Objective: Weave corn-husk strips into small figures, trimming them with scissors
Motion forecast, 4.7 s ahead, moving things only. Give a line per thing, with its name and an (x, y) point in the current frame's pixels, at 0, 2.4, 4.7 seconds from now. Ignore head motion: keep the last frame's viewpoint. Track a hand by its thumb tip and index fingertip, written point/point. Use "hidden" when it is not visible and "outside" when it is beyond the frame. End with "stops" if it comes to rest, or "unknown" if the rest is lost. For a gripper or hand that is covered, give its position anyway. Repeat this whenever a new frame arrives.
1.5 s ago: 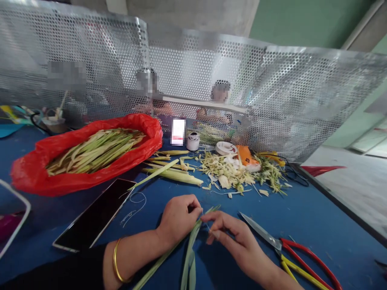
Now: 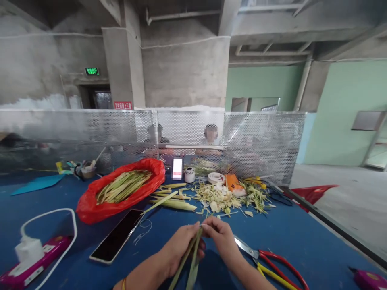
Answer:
tied bunch of corn-husk strips: (195, 244) (175, 260) (203, 222)
scissors with red and yellow handles: (258, 257) (212, 275) (243, 244)
left hand: (202, 220)/(205, 235) (193, 222)/(192, 225) (210, 191)/(212, 193)
right hand: (201, 224)/(203, 231) (231, 262)/(200, 286) (253, 255)/(247, 244)

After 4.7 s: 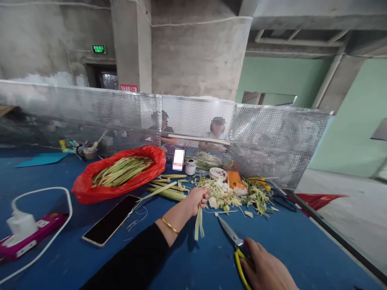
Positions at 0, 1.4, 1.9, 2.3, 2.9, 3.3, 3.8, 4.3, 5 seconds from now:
tied bunch of corn-husk strips: (200, 216) (194, 214) (191, 218) (197, 231) (205, 230) (204, 221) (201, 226) (206, 235) (202, 223)
left hand: (210, 186)/(212, 188) (203, 214)/(209, 218) (207, 225)/(210, 230) (211, 250)/(214, 257) (210, 255)/(218, 244) (201, 216)/(208, 217) (206, 234)/(209, 220) (208, 249)/(215, 247) (202, 222)/(207, 217)
right hand: (248, 257)/(242, 244) (206, 229)/(204, 239) (213, 217)/(209, 215) (203, 220)/(205, 229) (211, 216)/(216, 219) (210, 229)/(209, 230) (212, 222)/(211, 221) (204, 227)/(210, 231) (215, 214)/(216, 214)

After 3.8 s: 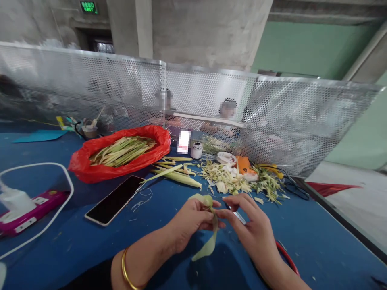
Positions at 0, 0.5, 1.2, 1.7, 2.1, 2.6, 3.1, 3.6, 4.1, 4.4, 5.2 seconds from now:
tied bunch of corn-husk strips: (212, 212) (217, 221) (214, 209) (213, 212) (213, 208) (213, 210) (209, 214) (216, 219) (220, 213) (200, 228) (219, 210)
left hand: (218, 221)/(221, 206) (221, 237)/(228, 234) (213, 208)/(219, 202) (220, 214)/(220, 212) (221, 211)/(222, 206) (219, 240)/(231, 223) (219, 244)/(222, 247) (230, 248)/(230, 246) (221, 221)/(226, 221) (217, 205)/(222, 205) (222, 221)/(224, 208)
right hand: (225, 208)/(224, 208) (215, 213)/(221, 218) (230, 201)/(230, 201) (232, 206)/(232, 206) (226, 197)/(219, 197) (220, 211)/(217, 211) (217, 214)/(213, 214) (216, 211)/(218, 220) (223, 211)/(224, 213) (215, 236)/(206, 233) (224, 204)/(221, 196)

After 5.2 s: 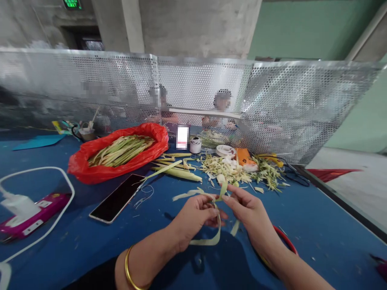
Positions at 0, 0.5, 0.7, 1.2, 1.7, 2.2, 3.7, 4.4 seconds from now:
tied bunch of corn-husk strips: (218, 201) (222, 196) (227, 197) (221, 208) (212, 211) (204, 200) (220, 192) (222, 186)
left hand: (222, 212)/(224, 199) (223, 218)/(218, 212) (218, 210)/(213, 220) (232, 213)/(231, 223) (222, 200)/(223, 208) (212, 185)/(211, 192) (228, 185)/(230, 196) (226, 188)/(227, 189)
right hand: (222, 196)/(221, 188) (226, 194)/(223, 191) (226, 196)/(223, 196) (217, 203)/(219, 217) (223, 198)/(223, 201) (225, 196)/(223, 201) (229, 182)/(226, 192) (228, 181)/(224, 189)

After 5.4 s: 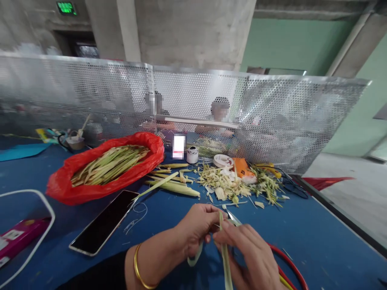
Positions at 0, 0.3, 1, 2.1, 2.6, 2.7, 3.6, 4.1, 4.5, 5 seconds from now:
tied bunch of corn-husk strips: (221, 226) (210, 206) (220, 219) (221, 218) (213, 209) (213, 209) (217, 219) (223, 221) (207, 237) (190, 232)
left hand: (232, 216)/(226, 219) (219, 196)/(219, 202) (227, 209)/(226, 214) (226, 208)/(226, 211) (208, 194)/(210, 194) (210, 195)/(212, 196) (228, 215)/(223, 213) (228, 207)/(223, 211) (211, 221)/(211, 225) (189, 213)/(193, 218)
right hand: (227, 246)/(217, 229) (221, 253)/(202, 239) (219, 252)/(205, 250) (228, 205)/(229, 217) (220, 221)/(219, 219) (221, 219)/(222, 204) (216, 243)/(206, 241) (226, 205)/(228, 215) (212, 224)/(217, 232) (204, 239)/(202, 242)

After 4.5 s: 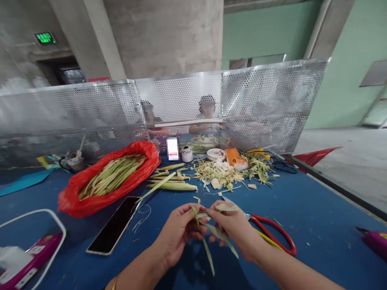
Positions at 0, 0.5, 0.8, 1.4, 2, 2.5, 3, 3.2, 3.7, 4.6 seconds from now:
tied bunch of corn-husk strips: (201, 219) (187, 219) (193, 229) (199, 233) (202, 235) (202, 231) (193, 222) (195, 223) (194, 226) (200, 229)
left hand: (202, 206)/(204, 210) (185, 203)/(188, 207) (197, 214)/(198, 224) (203, 220)/(205, 234) (208, 223)/(204, 231) (208, 227)/(202, 233) (197, 214)/(193, 221) (199, 216)/(195, 222) (199, 221)/(198, 224) (206, 227)/(203, 230)
right hand: (203, 207)/(210, 215) (198, 221)/(199, 226) (207, 218)/(195, 229) (206, 212)/(206, 217) (204, 216)/(209, 227) (205, 217)/(209, 224) (206, 227)/(212, 237) (205, 234)/(206, 235) (216, 216)/(208, 216) (211, 210)/(206, 215)

